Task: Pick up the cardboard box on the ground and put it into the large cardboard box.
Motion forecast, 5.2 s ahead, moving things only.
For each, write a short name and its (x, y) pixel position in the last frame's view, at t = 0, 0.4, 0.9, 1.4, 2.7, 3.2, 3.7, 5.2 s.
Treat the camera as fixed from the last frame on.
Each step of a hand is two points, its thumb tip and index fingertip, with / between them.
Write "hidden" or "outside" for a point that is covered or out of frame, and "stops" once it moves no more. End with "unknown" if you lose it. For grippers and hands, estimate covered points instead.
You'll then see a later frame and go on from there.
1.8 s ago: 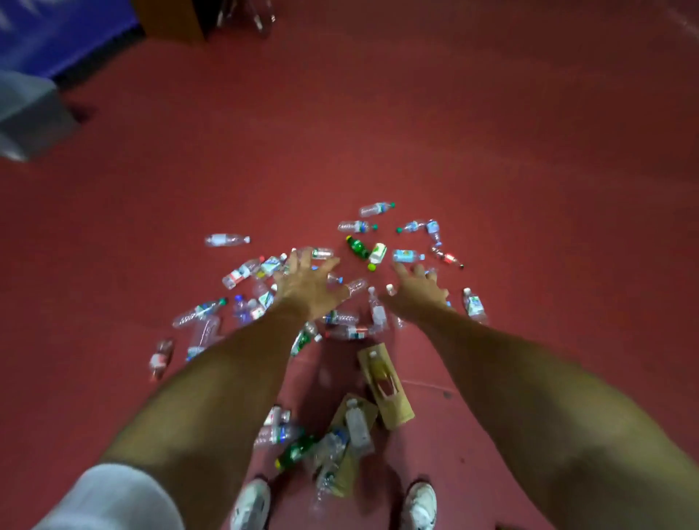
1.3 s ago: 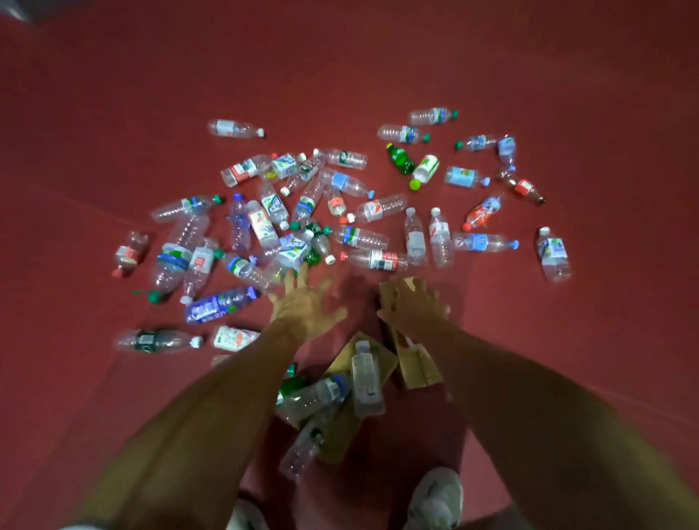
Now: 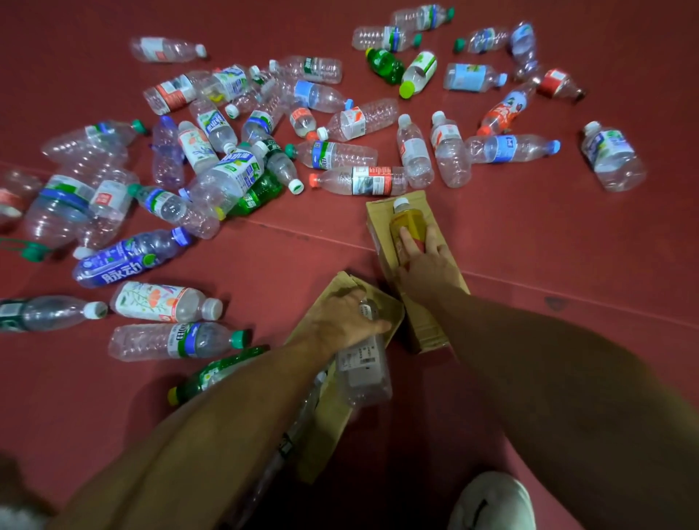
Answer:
dented long cardboard box: (331, 374) (331, 374) (331, 374) (331, 374) (336, 366) (324, 337) (334, 320) (339, 315)
taped long cardboard box: (418, 271) (418, 271) (418, 271) (418, 271) (416, 270) (414, 268) (430, 281) (432, 284)
yellow and red label tea bottle: (413, 236) (400, 235) (453, 237) (522, 230) stops
squarish clear bottle with white label: (364, 355) (326, 293) (263, 285) stops
clear water bottle with green cap: (285, 374) (285, 374) (289, 374) (294, 374) (266, 321) (253, 322) stops
clear bottle with dark label: (282, 448) (282, 448) (282, 448) (282, 448) (301, 412) (283, 410) hidden (301, 395)
left hand: (391, 322)/(361, 290) (343, 271)/(339, 242) (395, 341)/(377, 282) (328, 366)/(319, 296) (380, 357)/(358, 287) (366, 325)/(337, 259) (371, 311)/(353, 257) (372, 325)/(350, 269)
right hand: (397, 260)/(402, 227) (392, 265)/(393, 226) (446, 271)/(444, 226) (375, 270)/(379, 227) (390, 293)/(418, 251) (393, 285)/(420, 244) (402, 303)/(428, 262) (402, 303)/(430, 260)

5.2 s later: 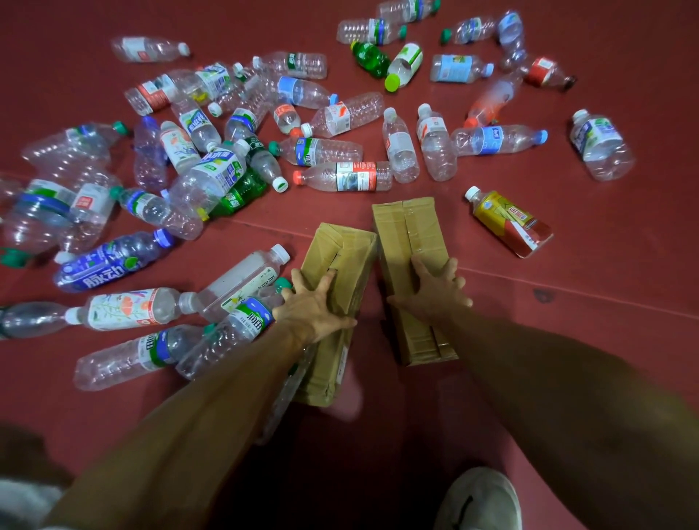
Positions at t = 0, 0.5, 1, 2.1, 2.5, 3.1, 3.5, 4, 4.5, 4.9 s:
dented long cardboard box: (324, 314) (327, 220) outside hidden hidden hidden hidden hidden hidden outside
taped long cardboard box: (418, 280) (422, 218) outside hidden hidden hidden hidden hidden outside outside
left hand: (357, 323)/(334, 266) (347, 245)/(323, 179) outside unknown
right hand: (386, 299)/(415, 255) (388, 235)/(425, 192) outside unknown

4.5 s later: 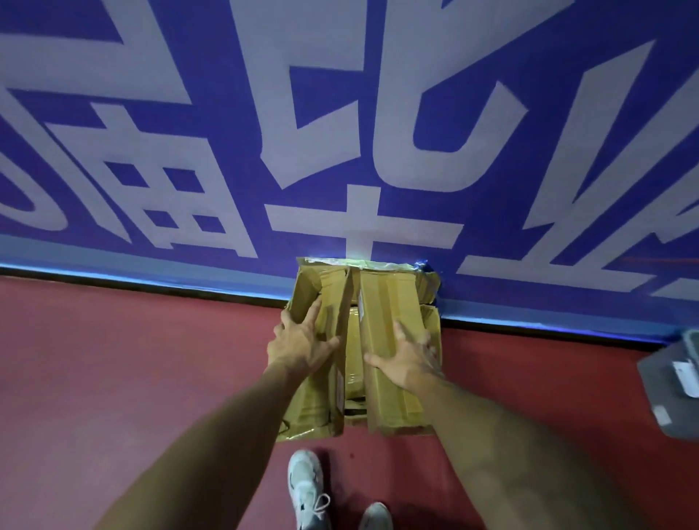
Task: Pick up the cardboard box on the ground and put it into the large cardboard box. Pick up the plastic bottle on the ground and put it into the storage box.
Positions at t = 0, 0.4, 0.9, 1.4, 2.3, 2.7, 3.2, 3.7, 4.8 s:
dented long cardboard box: (313, 351) (323, 345) (330, 347) (330, 347) hidden hidden hidden hidden hidden
taped long cardboard box: (394, 351) (379, 341) (369, 338) (369, 338) hidden hidden hidden hidden hidden
left hand: (340, 336)/(317, 296) (340, 335)/(324, 311) (339, 329)/(320, 301) (372, 226)/(361, 189) unknown
right hand: (364, 352)/(398, 314) (359, 343)/(385, 315) (367, 328)/(394, 299) (407, 246)/(433, 217) unknown

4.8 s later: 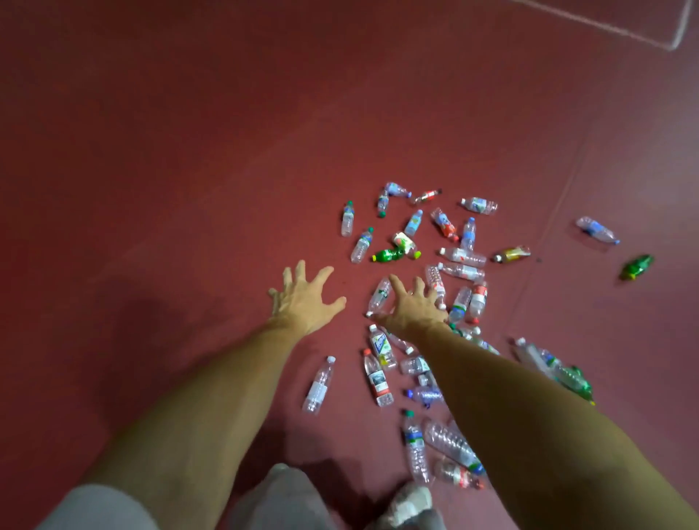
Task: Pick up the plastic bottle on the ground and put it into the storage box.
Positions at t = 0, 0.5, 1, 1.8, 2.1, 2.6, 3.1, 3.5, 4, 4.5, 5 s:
clear bottle with white cap and pale label: (320, 385) (320, 385) (320, 385) (320, 395) (320, 395) (322, 370) (239, 351) outside outside hidden hidden
clear water bottle with red cap: (377, 377) (377, 377) (377, 377) (370, 382) (371, 388) (363, 364) (308, 307) (72, 368) outside hidden hidden
left hand: (344, 297)/(329, 266) (350, 365)/(345, 340) (340, 391)/(340, 369) (330, 397)/(334, 374) (331, 397)/(334, 374) (332, 373)/(330, 344) (259, 344)/(242, 298) outside outside unknown
right hand: (369, 315)/(391, 274) (364, 376)/(378, 348) (354, 388)/(370, 362) (349, 392)/(359, 370) (363, 394)/(371, 370) (357, 371)/(360, 340) (300, 321)/(287, 273) (64, 388)/(9, 335) outside unknown

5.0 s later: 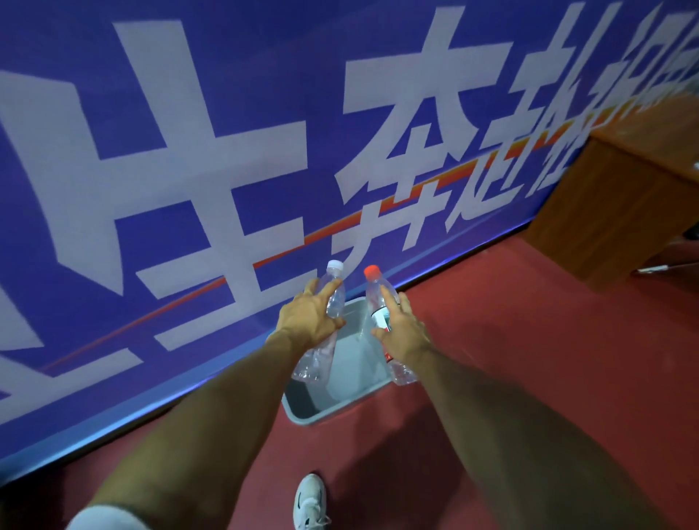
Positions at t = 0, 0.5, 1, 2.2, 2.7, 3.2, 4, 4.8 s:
clear bottle with white cap and pale label: (320, 322) (315, 284) (303, 332) hidden hidden hidden hidden hidden
clear water bottle with red cap: (389, 325) (362, 275) (337, 321) hidden hidden hidden hidden hidden
left hand: (344, 318)/(335, 276) (336, 280)/(327, 246) (319, 277)/(309, 250) (556, 410)/(570, 368) outside unknown
right hand: (374, 328)/(383, 284) (348, 283)/(360, 245) (341, 281)/(353, 250) (598, 453)/(649, 433) outside unknown

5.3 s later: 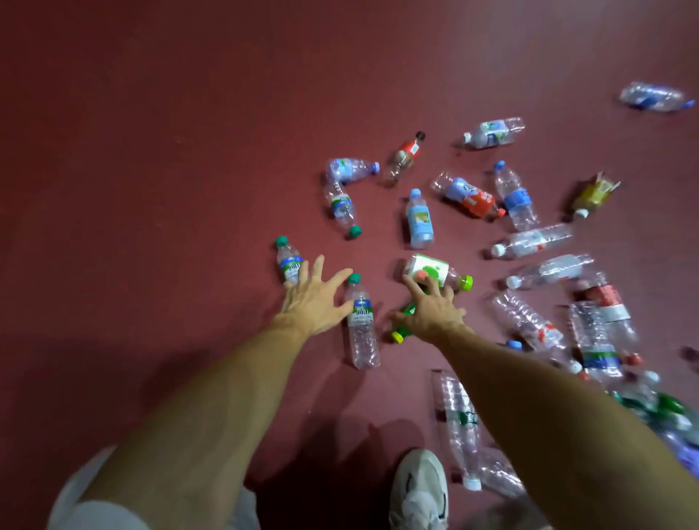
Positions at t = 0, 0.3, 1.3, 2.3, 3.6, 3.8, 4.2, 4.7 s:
clear water bottle with green cap: (360, 321) (360, 321) (378, 329) (374, 334) hidden hidden hidden hidden
green bottle with yellow cap: (407, 322) (407, 322) (416, 339) (415, 352) hidden hidden hidden hidden
left hand: (352, 302)/(349, 266) (366, 325)/(357, 290) (378, 356)/(382, 311) (378, 356)/(377, 314) unknown
right hand: (388, 314)/(404, 275) (396, 314)/(410, 286) (411, 351)/(420, 325) (405, 354)/(415, 314) unknown

